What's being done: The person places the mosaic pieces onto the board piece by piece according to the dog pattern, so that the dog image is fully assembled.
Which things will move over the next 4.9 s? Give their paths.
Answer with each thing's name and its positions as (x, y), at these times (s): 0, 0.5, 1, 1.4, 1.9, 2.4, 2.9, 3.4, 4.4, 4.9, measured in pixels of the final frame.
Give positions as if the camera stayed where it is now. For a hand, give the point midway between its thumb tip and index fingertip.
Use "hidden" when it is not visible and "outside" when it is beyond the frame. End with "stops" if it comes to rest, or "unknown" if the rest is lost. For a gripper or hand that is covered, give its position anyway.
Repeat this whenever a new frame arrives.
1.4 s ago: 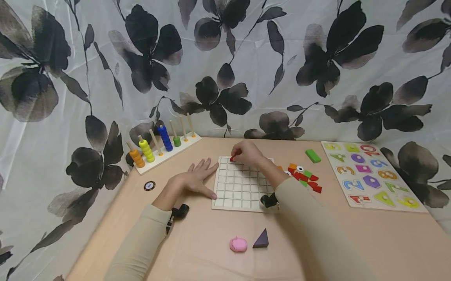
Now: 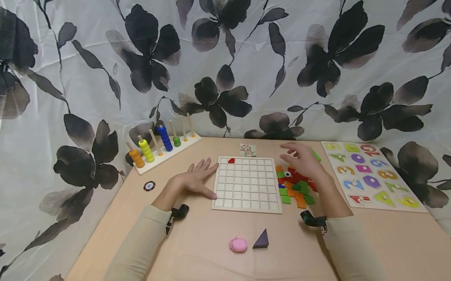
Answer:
orange square tile: (293, 166) (292, 166) (292, 165) (282, 155) (243, 155) (239, 160) stops
red quarter-circle tile: (316, 178) (316, 178) (316, 178) (316, 178) (316, 178) (316, 178) (316, 178) (315, 178) (312, 178) (304, 167)
right hand: (279, 152) (292, 165) (292, 165) (281, 153) (242, 156) (237, 161) (237, 162) (269, 156) (312, 179) (302, 167)

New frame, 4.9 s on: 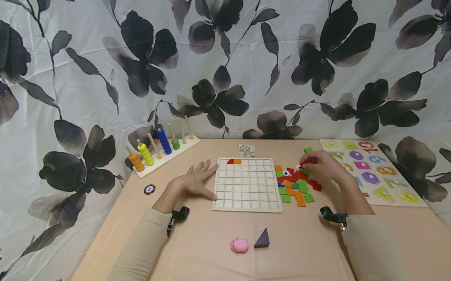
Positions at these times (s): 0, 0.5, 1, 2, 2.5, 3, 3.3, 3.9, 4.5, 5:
red quarter-circle tile: (303, 165) (256, 153) (245, 159) stops
red quarter-circle tile: (317, 187) (317, 187) (317, 187) (317, 187) (317, 187) (317, 186) (317, 186) (317, 188) (264, 159) (226, 162)
right hand: (301, 166) (254, 152) (243, 156) (245, 158) (285, 161) (315, 184) (316, 186) (317, 189) (263, 159) (224, 162)

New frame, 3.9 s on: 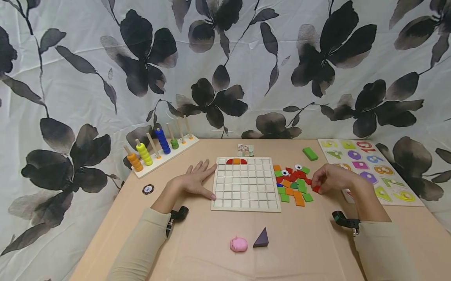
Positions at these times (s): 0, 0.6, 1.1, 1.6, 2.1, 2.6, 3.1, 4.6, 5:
red quarter-circle tile: (316, 189) (263, 160) (224, 162) (222, 167) stops
white round eye tile: (299, 167) (299, 167) (299, 167) (299, 167) (299, 167) (299, 167) (298, 167) (268, 152) (237, 161)
right hand: (316, 190) (262, 160) (223, 162) (220, 166) (221, 164) (260, 152) (293, 162) (268, 152) (236, 159)

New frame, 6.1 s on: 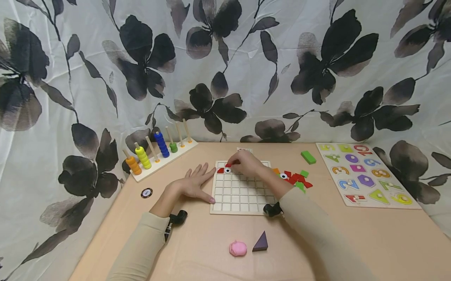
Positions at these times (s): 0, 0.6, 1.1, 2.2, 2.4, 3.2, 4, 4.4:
red triangle tile: (294, 176) (294, 176) (294, 175) (286, 164) (267, 159) (235, 170) stops
right hand: (229, 167) (269, 157) (294, 170) (285, 164) (267, 158) (234, 170) (235, 172) (258, 161)

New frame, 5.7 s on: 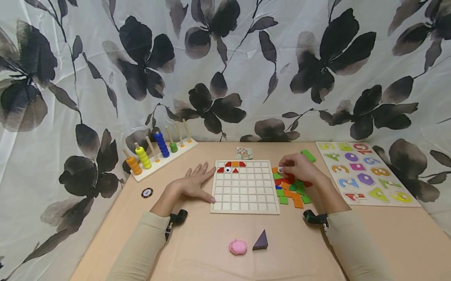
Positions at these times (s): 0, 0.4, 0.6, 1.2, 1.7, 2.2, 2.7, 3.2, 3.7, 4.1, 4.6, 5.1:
white round eye tile: (280, 169) (262, 162) (251, 164) (244, 168) stops
red quarter-circle tile: (286, 171) (286, 171) (286, 171) (286, 171) (286, 171) (286, 171) (285, 169) (282, 168) (257, 163) (250, 168) stops
right hand: (279, 169) (260, 160) (249, 162) (241, 169) (243, 165) (272, 155) (283, 170) (280, 165) (256, 163) (249, 169) (248, 171) (251, 168)

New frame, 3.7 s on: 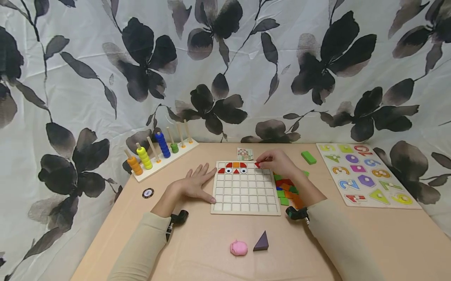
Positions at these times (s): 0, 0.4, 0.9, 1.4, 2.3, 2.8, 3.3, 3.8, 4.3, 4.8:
red quarter-circle tile: (258, 165) (251, 170) (250, 170) (251, 171) (251, 171) (251, 171) (251, 171) hidden hidden hidden
green square tile: hidden hidden hidden hidden (304, 173) (305, 173) (287, 166) (230, 172) (221, 176) (221, 177)
right hand: (257, 164) (250, 170) (249, 172) (252, 169) (304, 172) (304, 175) (287, 166) (230, 170) (219, 175) (219, 176)

